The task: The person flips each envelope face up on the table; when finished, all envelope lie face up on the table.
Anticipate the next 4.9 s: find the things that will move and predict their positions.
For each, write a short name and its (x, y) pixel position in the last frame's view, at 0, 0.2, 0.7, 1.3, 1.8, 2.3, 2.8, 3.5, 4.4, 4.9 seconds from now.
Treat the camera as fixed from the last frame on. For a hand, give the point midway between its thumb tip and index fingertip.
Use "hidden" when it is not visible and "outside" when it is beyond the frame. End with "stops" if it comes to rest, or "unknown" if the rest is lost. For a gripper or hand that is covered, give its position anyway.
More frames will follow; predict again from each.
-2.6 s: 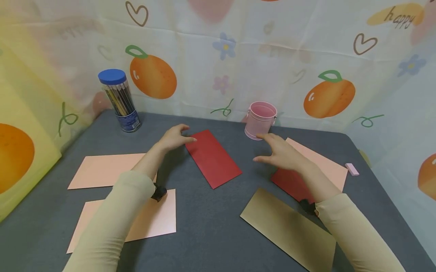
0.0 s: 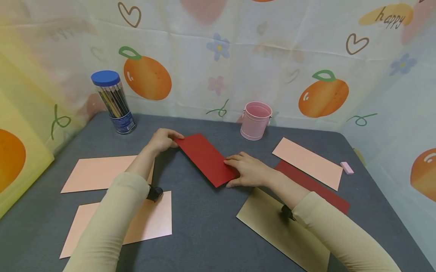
red envelope: (207, 159) (207, 158) (209, 140) (213, 140) (210, 139) (200, 130) (190, 125) (182, 128) (181, 131) (181, 132)
left hand: (177, 141) (176, 139) (177, 131) (179, 132) (176, 131) (164, 126) (156, 125) (147, 132) stops
right hand: (222, 173) (222, 170) (232, 151) (238, 146) (235, 141) (227, 138) (217, 133) (208, 136) (205, 137) (204, 137)

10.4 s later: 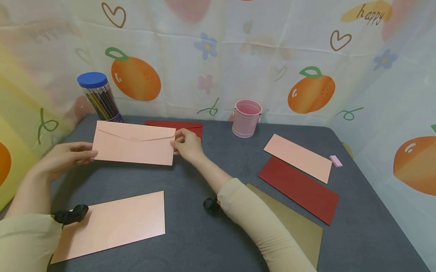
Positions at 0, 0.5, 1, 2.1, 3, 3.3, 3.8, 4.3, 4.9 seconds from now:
pink envelope: (134, 144) (149, 148) (158, 153) (164, 155) stops
left hand: (98, 150) (112, 149) (123, 149) (130, 153) (131, 154) (131, 154) (131, 155) (129, 158) (139, 177)
right hand: (169, 140) (182, 138) (189, 144) (194, 150) (194, 150) (194, 150) (193, 150) (190, 149) (173, 159)

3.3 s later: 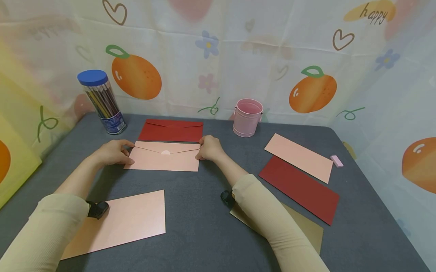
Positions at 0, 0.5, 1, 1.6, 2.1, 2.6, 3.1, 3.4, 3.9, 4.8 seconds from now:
pink envelope: (114, 223) (114, 223) (114, 223) (114, 223) (114, 223) (114, 223) (114, 223) (114, 223) (120, 218) (150, 187)
left hand: (131, 153) (132, 153) (129, 156) (139, 176) (140, 187) (138, 193) (136, 196) (137, 196) (136, 193) (139, 168)
right hand: (194, 149) (194, 149) (190, 148) (173, 158) (159, 179) (155, 198) (158, 200) (159, 199) (161, 194) (183, 166)

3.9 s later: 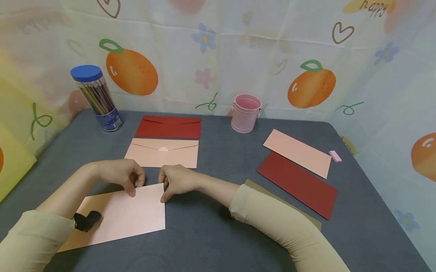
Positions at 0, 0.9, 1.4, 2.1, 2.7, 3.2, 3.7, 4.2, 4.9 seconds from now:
pink envelope: (117, 216) (147, 185) (153, 176) (160, 148) (160, 152) (159, 171) (151, 184) (149, 190) (150, 188)
left hand: (133, 191) (136, 165) (134, 163) unknown
right hand: (158, 192) (181, 164) (188, 158) (194, 150) (197, 159) (193, 162) (186, 173) (189, 178) (189, 176)

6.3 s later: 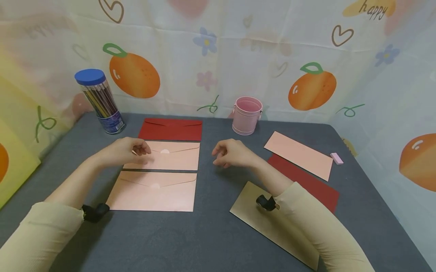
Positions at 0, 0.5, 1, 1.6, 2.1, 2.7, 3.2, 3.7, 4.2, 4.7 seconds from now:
left hand: (146, 157) (191, 146) (240, 145) (258, 146) (263, 142) (265, 144) (264, 145) (261, 145) (264, 142) (269, 138)
right hand: (210, 159) (257, 146) (302, 148) (322, 157) (328, 164) (323, 166) (322, 165) (318, 164) (316, 165) (320, 161)

